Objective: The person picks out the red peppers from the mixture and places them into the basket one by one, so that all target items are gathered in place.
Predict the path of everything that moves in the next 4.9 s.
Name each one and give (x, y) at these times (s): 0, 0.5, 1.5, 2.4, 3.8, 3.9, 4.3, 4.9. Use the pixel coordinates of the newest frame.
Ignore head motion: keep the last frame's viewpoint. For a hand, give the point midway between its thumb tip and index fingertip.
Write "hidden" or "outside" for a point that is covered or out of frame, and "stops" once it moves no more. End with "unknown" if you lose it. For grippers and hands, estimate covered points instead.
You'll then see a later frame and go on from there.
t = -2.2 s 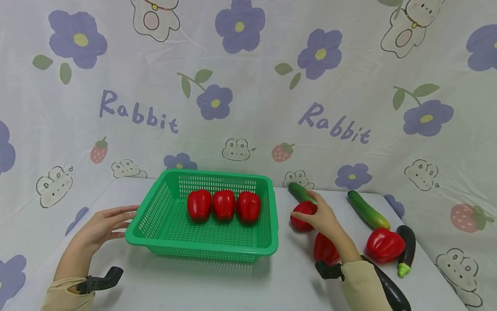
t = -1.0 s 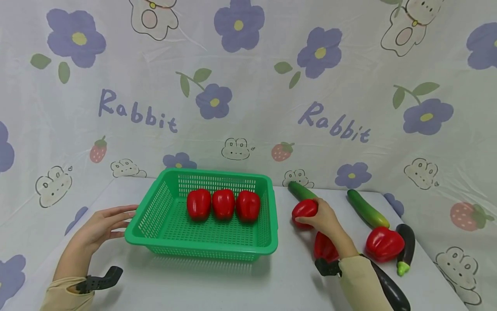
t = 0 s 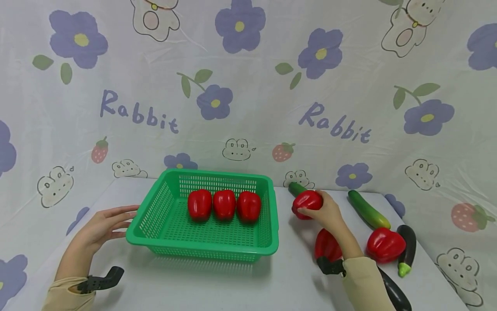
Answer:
red bell pepper: (308, 205) (299, 195) (269, 192) (251, 208) (247, 225) (247, 225) (247, 226) (246, 230)
right hand: (308, 196) (301, 186) (271, 185) (252, 198) (247, 216) stops

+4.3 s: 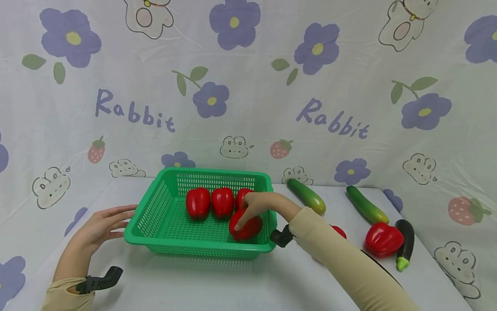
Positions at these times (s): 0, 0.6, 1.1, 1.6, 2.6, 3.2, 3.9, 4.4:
right hand: (245, 216) (244, 217) (244, 218) (245, 215) (253, 205) (268, 202) (300, 198) (334, 200)

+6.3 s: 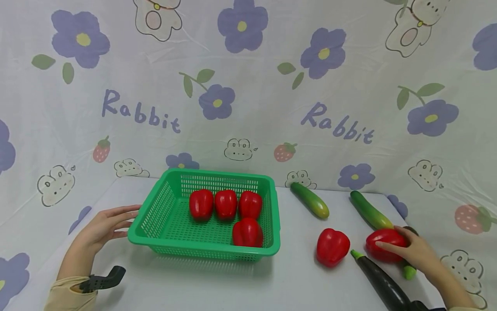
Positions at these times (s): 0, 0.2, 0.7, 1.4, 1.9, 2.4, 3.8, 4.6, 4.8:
red bell pepper: (387, 245) (387, 245) (386, 245) (386, 244) (386, 236) (376, 220) (320, 190) (287, 181) (282, 181)
right hand: (379, 227) (378, 227) (377, 226) (376, 228) (377, 220) (370, 208) (318, 182) (287, 174) (283, 174)

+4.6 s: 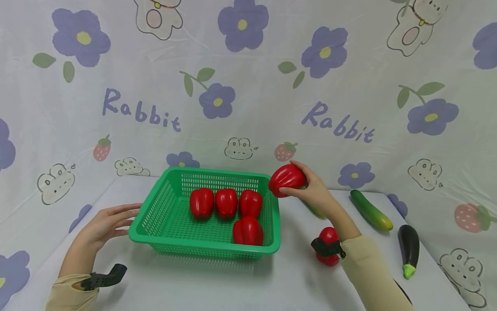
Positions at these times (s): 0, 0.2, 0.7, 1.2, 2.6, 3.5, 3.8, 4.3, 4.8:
red bell pepper: (287, 181) (283, 180) (273, 181) (261, 179) (233, 192) (226, 210) (223, 212) (219, 215) (219, 219)
right hand: (288, 173) (283, 173) (274, 174) (263, 173) (237, 182) (229, 200) (226, 202) (223, 205) (221, 210)

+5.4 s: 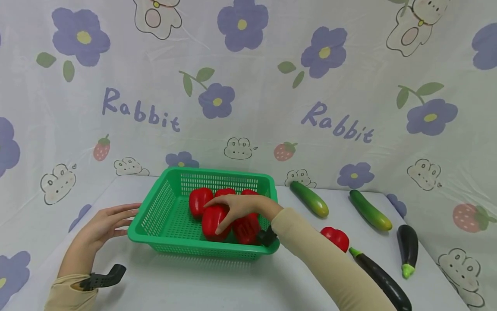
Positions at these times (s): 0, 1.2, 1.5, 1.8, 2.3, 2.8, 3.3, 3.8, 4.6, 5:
right hand: (219, 214) (223, 215) (225, 210) (229, 207) (237, 201) (259, 196) (284, 194) (308, 206) (327, 223) (324, 228)

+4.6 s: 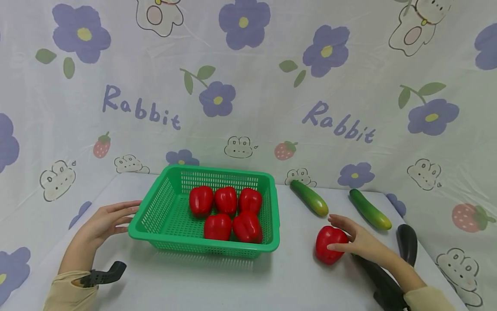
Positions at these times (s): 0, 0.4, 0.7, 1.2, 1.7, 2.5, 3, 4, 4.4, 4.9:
red bell pepper: (332, 244) (333, 244) (331, 243) (329, 238) (318, 221) (297, 196) (281, 185) (232, 181) (220, 186) (205, 199)
right hand: (326, 222) (324, 227) (323, 227) (323, 225) (315, 211) (295, 189) (276, 179) (235, 173) (223, 180) (210, 190)

